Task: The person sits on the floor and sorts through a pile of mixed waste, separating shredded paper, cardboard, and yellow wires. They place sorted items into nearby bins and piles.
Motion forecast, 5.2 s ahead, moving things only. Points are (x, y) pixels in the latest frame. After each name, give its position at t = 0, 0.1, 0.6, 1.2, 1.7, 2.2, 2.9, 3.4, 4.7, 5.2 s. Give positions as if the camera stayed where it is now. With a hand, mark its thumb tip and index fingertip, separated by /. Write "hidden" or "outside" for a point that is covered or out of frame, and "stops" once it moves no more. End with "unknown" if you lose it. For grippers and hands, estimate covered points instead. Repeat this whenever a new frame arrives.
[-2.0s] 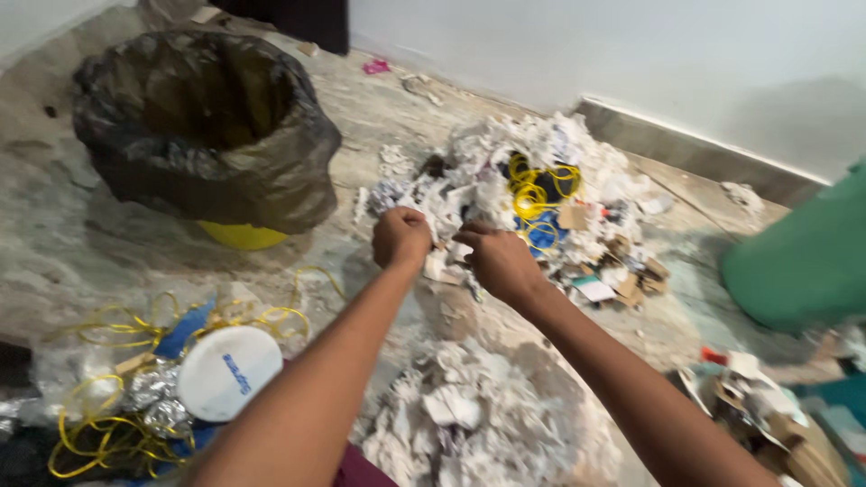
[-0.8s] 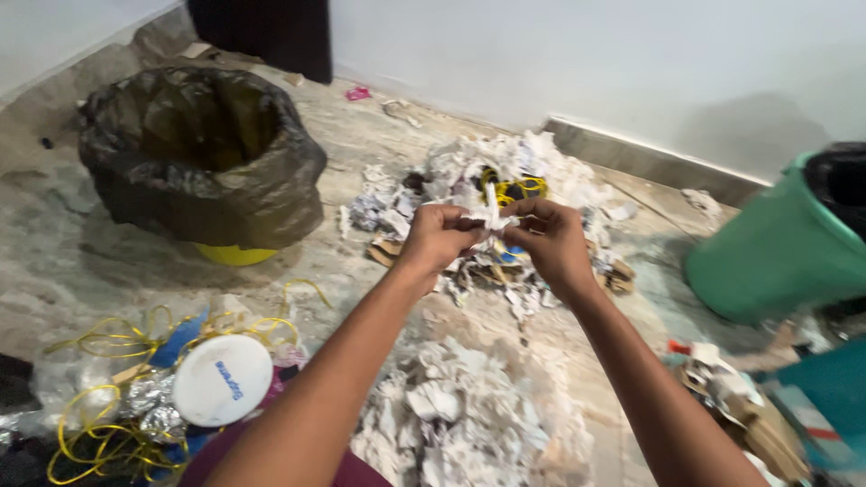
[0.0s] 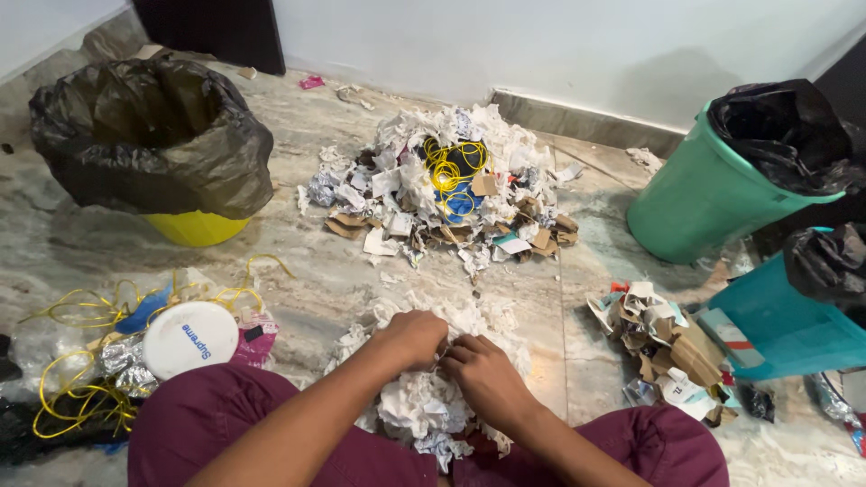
printed white paper scrap: (474, 258) (474, 258) (474, 258) (476, 245) (476, 245) (463, 305) (447, 320) hidden hidden hidden
red, white and black wrapper scrap: hidden hidden hidden hidden hidden hidden hidden (401, 256) (445, 310) (452, 334)
small white card piece: (382, 243) (382, 243) (382, 243) (382, 243) (382, 243) (382, 243) (382, 243) (382, 243) hidden (403, 259)
left hand: (429, 362)/(436, 353) (426, 368)/(435, 356) (404, 249)/(403, 245) (418, 255)/(421, 250) (463, 239)/(460, 216) (439, 303)/(438, 301) (408, 253)/(377, 265) (382, 264)/(375, 254) (424, 307)/(421, 303) (401, 273)/(402, 252)
right hand: (454, 375)/(443, 366) (471, 371)/(449, 361) (499, 291)/(495, 280) (478, 260)/(473, 253) (499, 254)/(492, 243) (490, 308)/(483, 300) (482, 277)/(483, 271) (416, 266)/(395, 257) (453, 321)/(451, 315) (459, 299)/(468, 292)

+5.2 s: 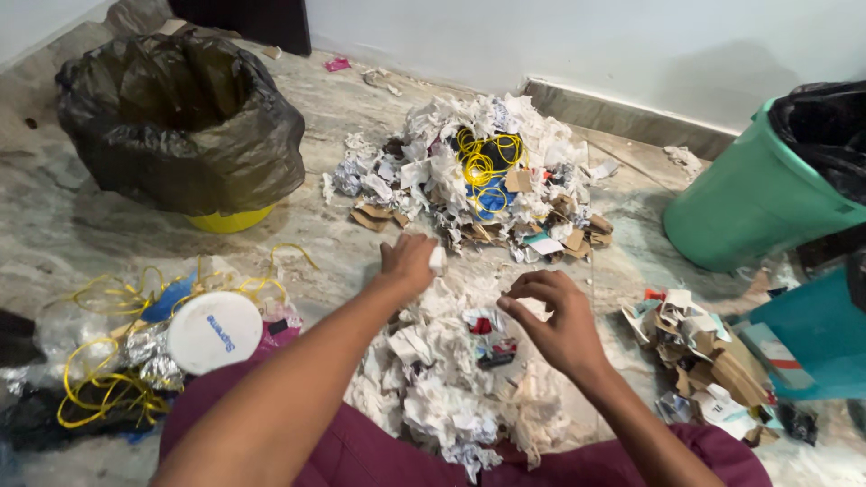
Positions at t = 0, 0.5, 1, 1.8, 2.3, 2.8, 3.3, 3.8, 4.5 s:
small white card piece: (436, 256) (479, 213) (717, 289) (711, 287) hidden hidden hidden hidden hidden
torn brown cardboard piece: hidden hidden hidden (615, 218) (592, 218) (617, 204) (613, 214) (641, 266) (750, 321)
left hand: (432, 270)/(434, 248) (481, 232)/(479, 201) (695, 297)/(697, 272) (582, 273)/(586, 271) (558, 248)/(564, 246) (566, 233)/(565, 221) (629, 208)/(618, 207) (638, 270)/(633, 268) (733, 317)/(749, 305)
right hand: (502, 307)/(511, 299) (492, 249)/(502, 219) (715, 296)/(717, 282) (752, 304)/(767, 302) (585, 230)/(603, 204) (613, 205)/(628, 199) (625, 211)/(612, 228) (644, 273)/(643, 265) (770, 335)/(775, 314)

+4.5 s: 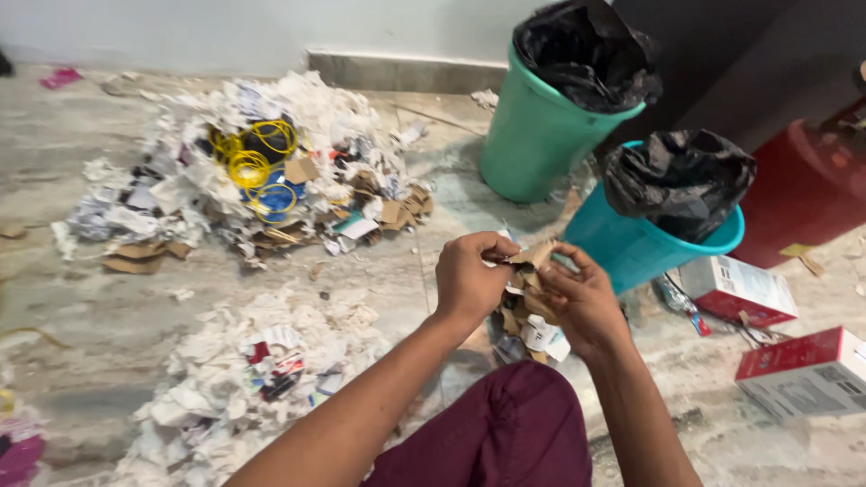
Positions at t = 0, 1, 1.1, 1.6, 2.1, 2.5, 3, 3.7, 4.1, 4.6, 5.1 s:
folded brown cardboard scrap: (396, 214) (396, 214) (396, 214) (396, 200) (385, 221) (338, 238) (364, 263) (457, 294) (571, 259) hidden hidden
left hand: (504, 264)/(514, 248) (382, 232)/(392, 230) (369, 230)/(378, 228) (358, 232)/(364, 226) (367, 200)/(376, 213) (330, 237)/(332, 220) (353, 278)/(356, 242) (444, 298)/(443, 286) (501, 302)/(496, 291) (401, 257)/(400, 253) (379, 242)/(385, 235)
right hand: (544, 268)/(549, 246) (444, 225)/(440, 215) (412, 227)/(404, 213) (410, 203)/(409, 200) (416, 218)/(392, 205) (355, 235)/(351, 217) (383, 255)/(381, 239) (451, 310)/(454, 295) (570, 270)/(583, 258) (494, 235)/(493, 224) (414, 214)/(412, 209)

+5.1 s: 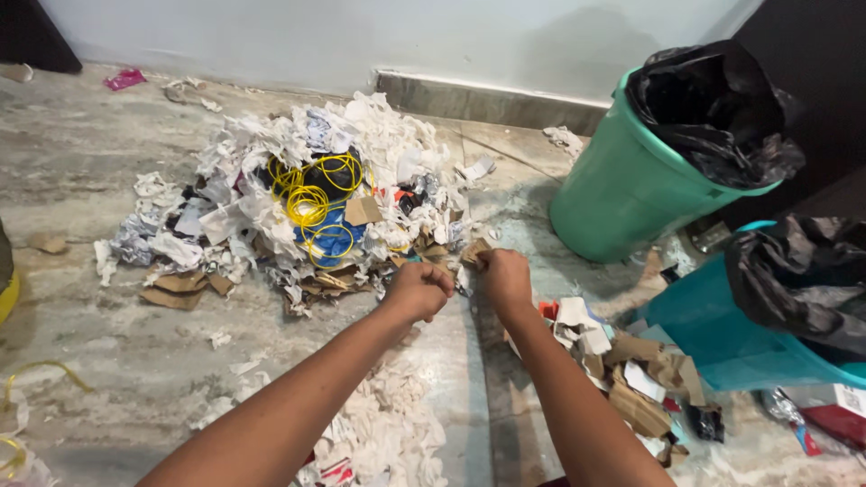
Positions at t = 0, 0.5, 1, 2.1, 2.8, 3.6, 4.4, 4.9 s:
ragged brown cardboard piece: (475, 253) (489, 261) (646, 347) (696, 379) (696, 379) (696, 379) hidden hidden
teal and white card: (412, 288) (412, 288) (412, 288) (412, 288) (440, 308) (478, 335) (687, 361) (672, 360)
left hand: (441, 300)/(448, 292) (470, 268)/(446, 246) (627, 351)/(615, 328) (399, 324)/(394, 318) (386, 282)/(386, 278) (443, 321)/(429, 299) (599, 371)/(596, 361) (427, 328)/(430, 322)
right hand: (481, 265)/(479, 259) (505, 259)/(504, 248) (675, 354)/(685, 341) (446, 321)/(436, 300) (434, 248)/(435, 242) (517, 344)/(502, 341) (737, 413)/(724, 393) (529, 346)/(519, 328)

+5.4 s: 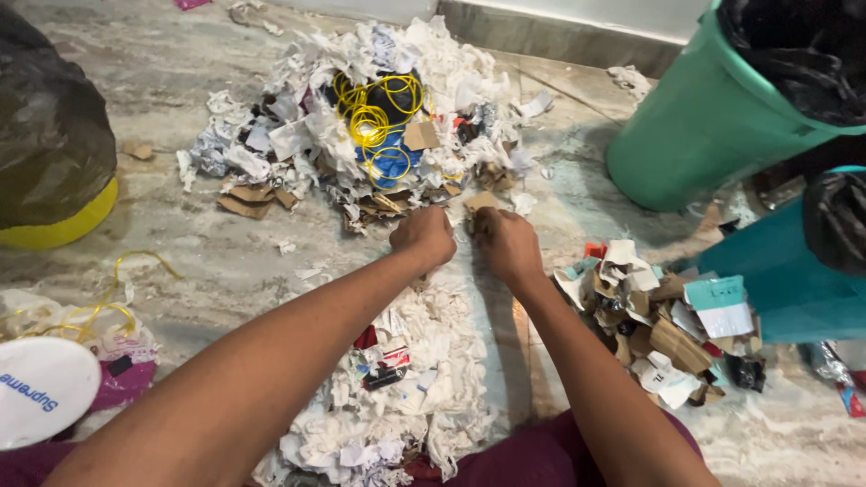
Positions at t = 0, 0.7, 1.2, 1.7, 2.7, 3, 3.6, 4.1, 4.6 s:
dark crumpled cardboard scrap: (478, 229) (541, 242) hidden hidden hidden hidden hidden hidden hidden
flat brown cardboard square: (480, 203) (480, 203) (480, 203) (487, 206) (605, 287) (594, 282) (594, 282) hidden hidden
crumpled brown cardboard piece: hidden hidden hidden (508, 182) (508, 182) (508, 182) (503, 181) (534, 192) (605, 276)
left hand: (445, 242)/(446, 236) (536, 246)/(537, 238) (511, 278)/(512, 264) (473, 244)/(471, 238) (558, 289)/(555, 268) (491, 248)/(488, 236) (470, 230)/(469, 221) (508, 205)/(488, 182) (590, 290)/(586, 285)
right hand: (480, 237)/(479, 216) (562, 255)/(557, 235) (616, 296)/(613, 286) (482, 222)/(511, 214) (620, 276)/(611, 257) (561, 239)/(559, 223) (500, 185)/(503, 181) (544, 197)/(549, 177) (613, 279)/(620, 253)

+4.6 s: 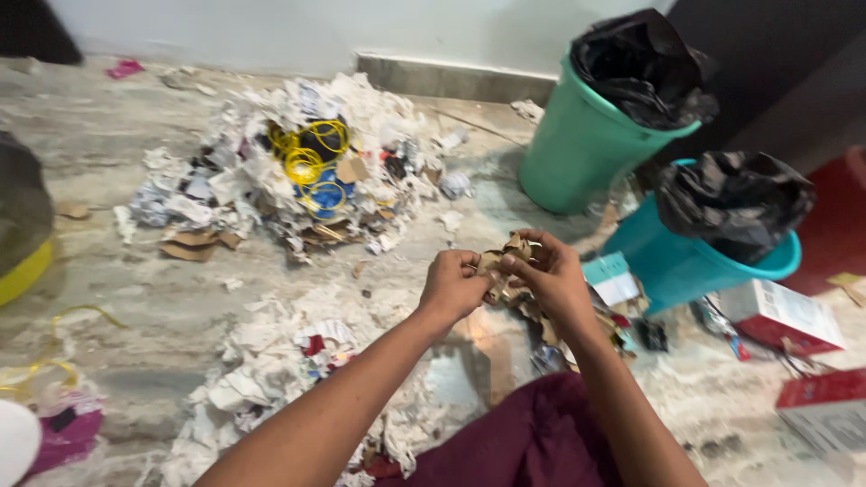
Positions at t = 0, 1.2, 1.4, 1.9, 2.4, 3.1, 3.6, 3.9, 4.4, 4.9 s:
crumpled grey-white paper ball: (455, 184) (455, 184) (455, 184) (444, 204) (414, 242) (325, 362) (333, 296) stops
left hand: (497, 273)/(496, 271) (439, 254)/(435, 249) (423, 245)/(418, 240) (409, 235)/(406, 230) (400, 240)/(406, 232) (308, 352)/(320, 346) (251, 201)/(256, 199) (237, 182)/(241, 175) (326, 258)/(325, 246) (307, 236)/(310, 228)
right hand: (510, 260)/(515, 240) (492, 229)/(492, 224) (458, 216)/(452, 195) (447, 209)/(440, 201) (420, 250)/(410, 232) (328, 384)/(318, 373) (326, 239)/(329, 232) (289, 128)/(286, 96) (374, 294)/(372, 291) (407, 272)/(401, 266)

